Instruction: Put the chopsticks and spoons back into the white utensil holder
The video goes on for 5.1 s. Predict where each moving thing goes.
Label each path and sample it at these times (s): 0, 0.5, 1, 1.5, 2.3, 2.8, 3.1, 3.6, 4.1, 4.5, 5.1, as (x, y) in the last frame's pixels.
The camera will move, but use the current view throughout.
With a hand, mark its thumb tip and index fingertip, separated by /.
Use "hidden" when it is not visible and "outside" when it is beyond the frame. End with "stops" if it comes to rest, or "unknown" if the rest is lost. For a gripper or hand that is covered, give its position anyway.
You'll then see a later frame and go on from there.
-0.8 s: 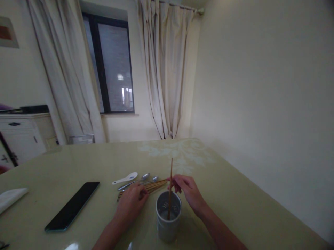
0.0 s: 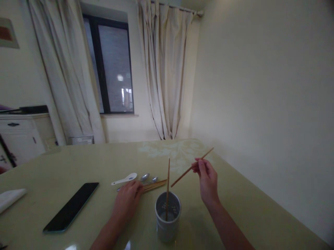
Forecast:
wooden chopstick: (192, 167) (170, 189) (170, 189) (170, 189) hidden hidden hidden hidden hidden hidden hidden
wooden chopstick: hidden hidden (171, 177) (187, 175) hidden hidden hidden hidden hidden hidden hidden
wooden chopstick: hidden hidden hidden hidden (170, 179) (188, 175) (171, 190) hidden hidden hidden hidden
wooden chopstick: hidden hidden hidden hidden hidden hidden (149, 187) (173, 175) (187, 176) (173, 188) (173, 188)
wooden chopstick: hidden hidden hidden hidden hidden hidden hidden (143, 188) (146, 186) (171, 178) (200, 170)
left hand: (141, 188)/(143, 191) (145, 192)/(145, 195) (158, 188)/(161, 187) (141, 190)/(142, 192) (159, 189)/(161, 191) (141, 190)/(142, 193) (143, 190)/(143, 193) (151, 187)/(153, 190) (142, 188)/(143, 190) (161, 191)/(163, 190) (136, 186)/(139, 185)
right hand: (200, 159)/(195, 159) (177, 174)/(173, 181) (170, 175)/(168, 179) (192, 165)/(188, 165) (169, 178)/(167, 181) (196, 164)/(191, 160) (177, 172)/(171, 177) (180, 169)/(177, 170) (194, 166)/(188, 160) (171, 176)/(168, 180) (208, 160)/(202, 156)

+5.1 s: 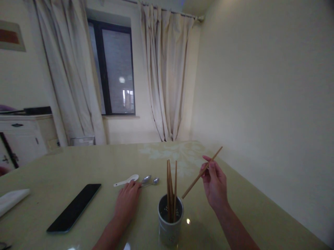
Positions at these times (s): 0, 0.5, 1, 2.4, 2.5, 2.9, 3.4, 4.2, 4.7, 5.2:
wooden chopstick: (202, 172) (180, 190) (177, 189) (177, 189) (177, 189) (177, 189) hidden hidden hidden hidden
small metal spoon: (146, 185) (147, 185) (163, 188) (179, 200) (178, 199) (178, 199) (178, 199) hidden hidden hidden
large metal spoon: (140, 183) (140, 183) (140, 183) (152, 182) (158, 182) (171, 185) (193, 187) (181, 193) (182, 190) (182, 190)
white utensil holder: (171, 220) (171, 220) (171, 220) (171, 220) (171, 220) (171, 220) (176, 220) (175, 211) stops
left hand: (138, 188)/(140, 187) (141, 187)/(143, 191) (160, 192)/(161, 192) (152, 184)/(153, 186) (159, 186)/(159, 188) (160, 189)/(164, 187) (181, 227)/(174, 191) (172, 210)/(172, 184) (125, 186)/(126, 183) (158, 194)/(166, 191)
right hand: (210, 162)/(204, 158) (186, 171)/(180, 175) (173, 179)/(174, 185) (187, 172)/(182, 180) (182, 172)/(180, 179) (181, 171)/(179, 175) (201, 167)/(200, 165) (186, 174)/(177, 175) (197, 170)/(178, 173) (171, 181)/(171, 183)

